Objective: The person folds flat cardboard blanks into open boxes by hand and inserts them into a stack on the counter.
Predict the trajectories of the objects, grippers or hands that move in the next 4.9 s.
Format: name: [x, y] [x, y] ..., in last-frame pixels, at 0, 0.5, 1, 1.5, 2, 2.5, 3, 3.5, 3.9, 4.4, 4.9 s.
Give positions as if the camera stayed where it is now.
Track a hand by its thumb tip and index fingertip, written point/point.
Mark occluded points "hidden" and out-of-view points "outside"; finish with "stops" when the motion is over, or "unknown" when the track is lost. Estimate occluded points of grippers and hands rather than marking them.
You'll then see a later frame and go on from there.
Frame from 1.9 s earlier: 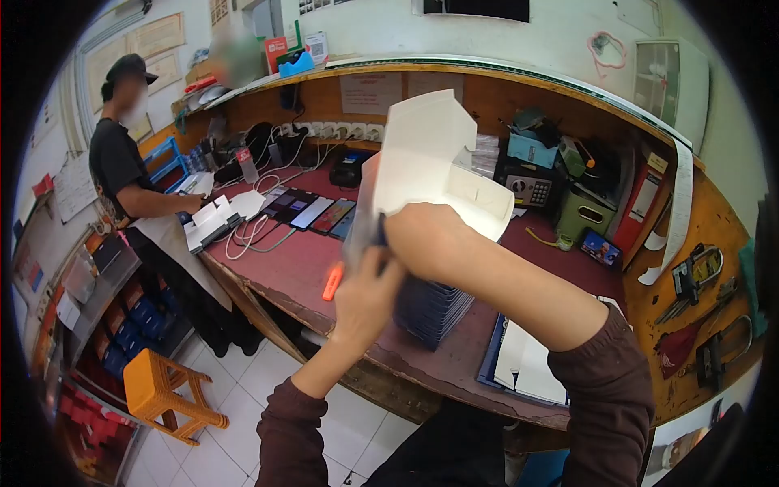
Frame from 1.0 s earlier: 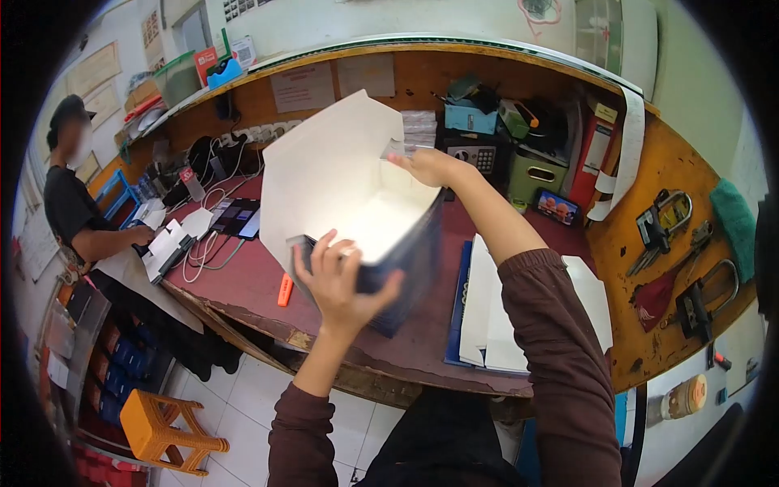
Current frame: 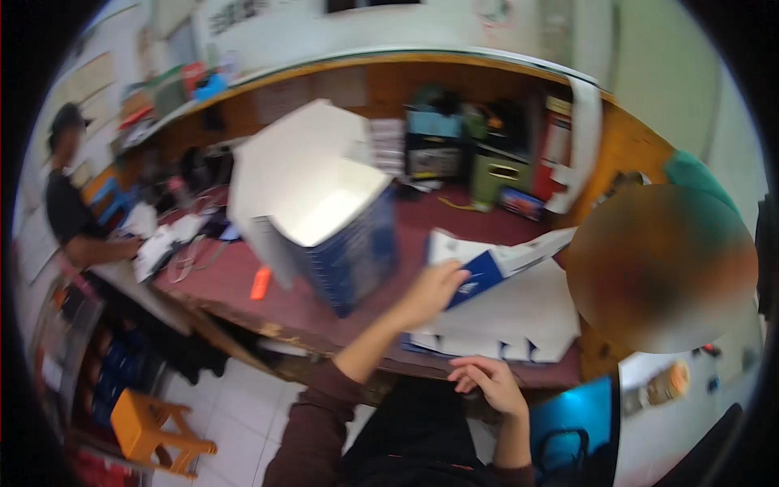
blue and orange cardboard box: [505, 265] [395, 253] [428, 317] [517, 311] [510, 325] [479, 377] [499, 333] [489, 304] [486, 293] [482, 316] [452, 308]
left hand: [470, 286]/[466, 283] [455, 331]/[448, 298] [481, 392]/[508, 357] [478, 362]/[478, 319] [464, 359]/[465, 344] [400, 338]/[426, 330] [418, 351]/[447, 364] [458, 339]/[456, 325] [473, 352]/[476, 343] [447, 347]/[445, 343] [437, 349]/[436, 354]
right hand: [470, 368]/[456, 365] [531, 367]/[521, 362] [534, 364]/[527, 349] [524, 384]/[553, 354] [474, 385]/[506, 358] [496, 397]/[500, 368] [520, 380]/[533, 355] [557, 353]/[551, 326] [507, 348]/[517, 333] [501, 358]/[524, 337] [479, 350]/[490, 324]

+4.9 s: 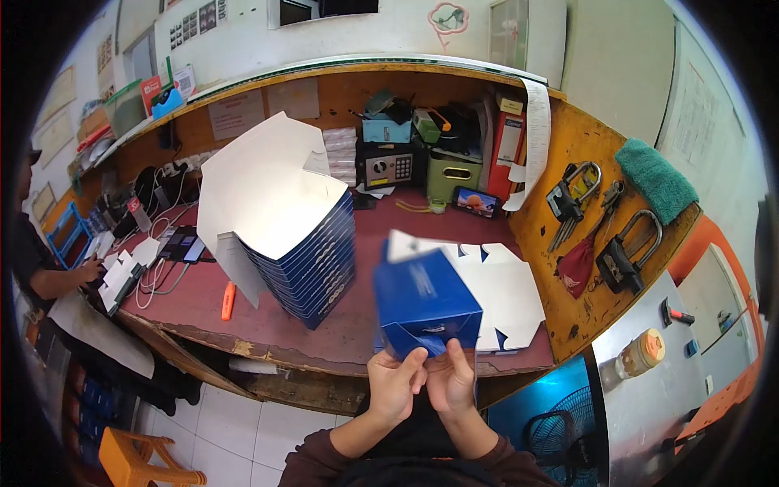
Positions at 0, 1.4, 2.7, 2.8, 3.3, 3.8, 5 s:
blue and orange cardboard box: [428, 304] [332, 212] [261, 184] [265, 183] [284, 195] [287, 196] [254, 193]
blue and orange cardboard box: [493, 296] [493, 296] [493, 296] [493, 296] [493, 296] [493, 296] [443, 195]
left hand: [416, 347]/[415, 352] [322, 285]/[308, 260] [262, 262]/[264, 248] [254, 261]/[255, 247] [299, 264]/[266, 230] [303, 260]/[273, 242] [414, 272]/[420, 263]
right hand: [456, 344]/[463, 318] [357, 307]/[358, 285] [267, 239]/[272, 229] [269, 240]/[273, 233] [300, 156]/[333, 154] [331, 129]/[343, 158] [433, 333]/[421, 329]

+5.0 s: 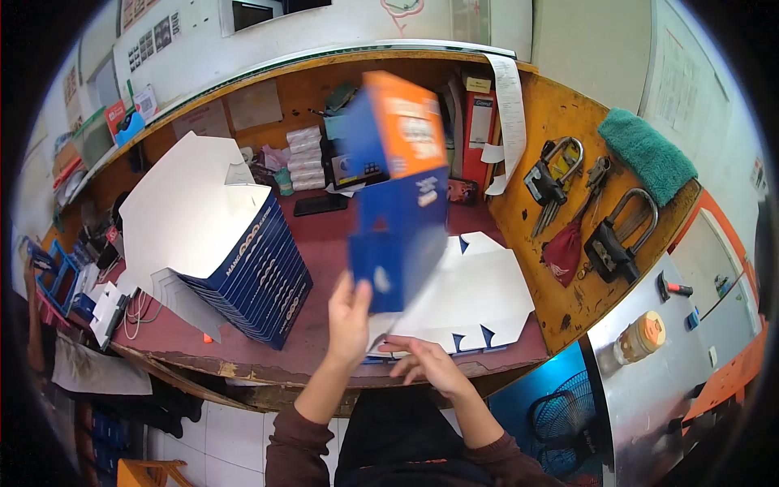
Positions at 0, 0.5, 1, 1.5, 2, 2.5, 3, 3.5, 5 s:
blue and orange cardboard box: [399, 195] [433, 275] [456, 303] [451, 353] [449, 327] [419, 290] [432, 289] [428, 332] [172, 222]
left hand: [378, 283]/[384, 272] [453, 340]/[453, 321] [402, 323]/[418, 296] [377, 326]/[394, 314] [379, 339]/[419, 347] [399, 336]/[393, 316] [400, 336]/[414, 332] [407, 350]/[402, 370] [193, 290]/[194, 284]
right hand: [409, 342]/[398, 338] [501, 338]/[506, 345] [494, 374]/[521, 345] [501, 369]/[490, 341] [487, 359]/[493, 335] [506, 324]/[490, 305] [453, 330]/[466, 311] [430, 334]/[439, 310] [200, 270]/[207, 255]

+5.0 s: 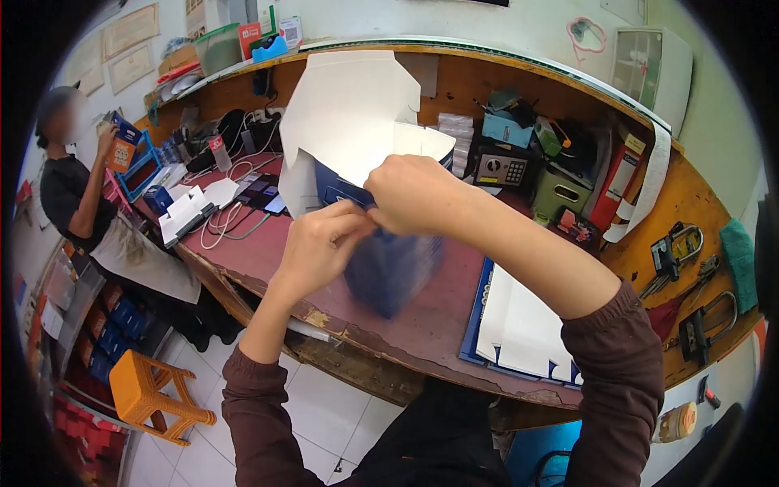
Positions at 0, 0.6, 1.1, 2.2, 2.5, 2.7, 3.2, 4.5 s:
blue and orange cardboard box: [371, 152] [385, 147] [394, 164] [392, 157] stops
blue and orange cardboard box: [526, 326] [526, 326] [526, 326] [580, 321] [620, 266] [610, 263] [617, 300] [579, 397]
left hand: [362, 232]/[367, 227] [339, 222]/[344, 207] [409, 234]/[392, 199] [549, 343]/[547, 334] [547, 279]/[547, 283] [558, 313]/[560, 302] [582, 392]/[592, 370] [506, 338]/[516, 330]
right hand: [385, 216]/[396, 203] [363, 203]/[367, 200] [413, 137]/[431, 145] [561, 398]/[562, 375] [528, 370]/[533, 356] [579, 365]/[571, 361] [613, 396]/[618, 388] [595, 407]/[581, 384]

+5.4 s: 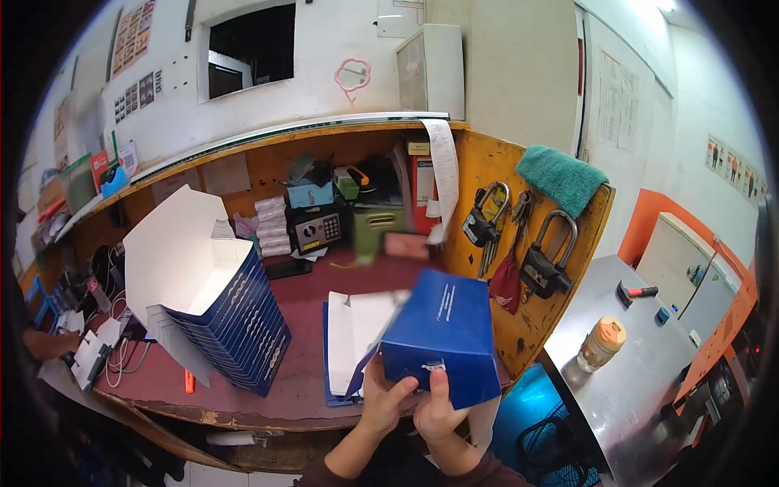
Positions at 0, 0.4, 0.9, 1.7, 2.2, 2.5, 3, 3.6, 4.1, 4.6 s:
blue and orange cardboard box: [441, 338] [396, 321] [394, 325] [362, 330] [151, 258] [169, 261] [169, 262] [185, 265] [196, 263] [200, 255]
left hand: [410, 373]/[390, 342] [377, 372]/[373, 365] [332, 359]/[348, 349] [341, 373]/[331, 352] [188, 326]/[186, 314] [189, 319]/[188, 314] [192, 322]/[193, 316] [171, 315]/[166, 299] [217, 305]/[194, 294] [393, 389]/[395, 362]
right hand: [432, 370]/[454, 349] [474, 365]/[465, 339] [417, 361]/[432, 343] [337, 387]/[342, 367] [182, 295]/[188, 278] [194, 294]/[206, 279] [181, 299]/[198, 291] [173, 263]/[193, 272] [218, 224]/[238, 230] [391, 330]/[370, 338]

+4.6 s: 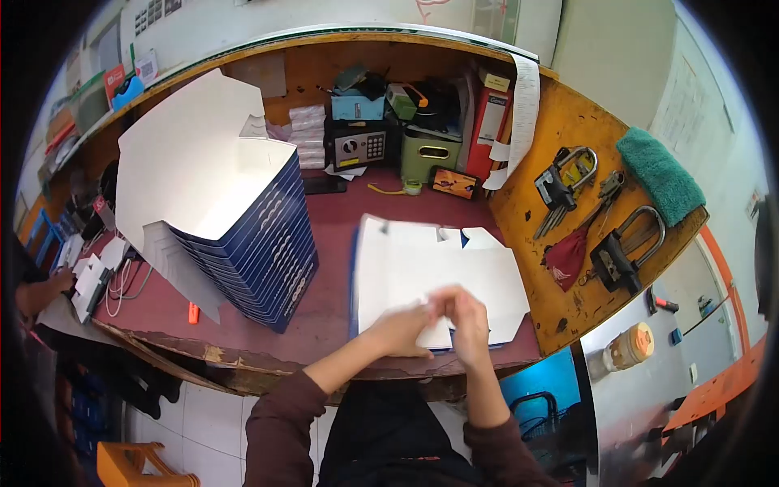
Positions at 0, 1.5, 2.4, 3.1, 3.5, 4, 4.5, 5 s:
clear plastic drinking bottle: [624, 351] [602, 392] [561, 395] [559, 417] [557, 403] [548, 411] [572, 421] [586, 407]
yellow and orange bottle lid: [641, 341] [611, 379] [548, 366] [510, 328] [501, 329] [497, 330] [493, 332] [533, 347]
left hand: [428, 348]/[434, 317] [595, 399]/[625, 355] [588, 379]/[598, 332] [571, 344]/[542, 284] [556, 344]/[529, 285] [539, 340]/[516, 281] [533, 345]/[509, 282] [449, 424]/[479, 274]
right hand: [459, 294]/[428, 296] [589, 390]/[621, 374] [537, 409]/[588, 364] [555, 422]/[592, 377] [561, 439]/[571, 361] [558, 438]/[562, 355] [583, 444]/[591, 378] [595, 411]/[610, 398]

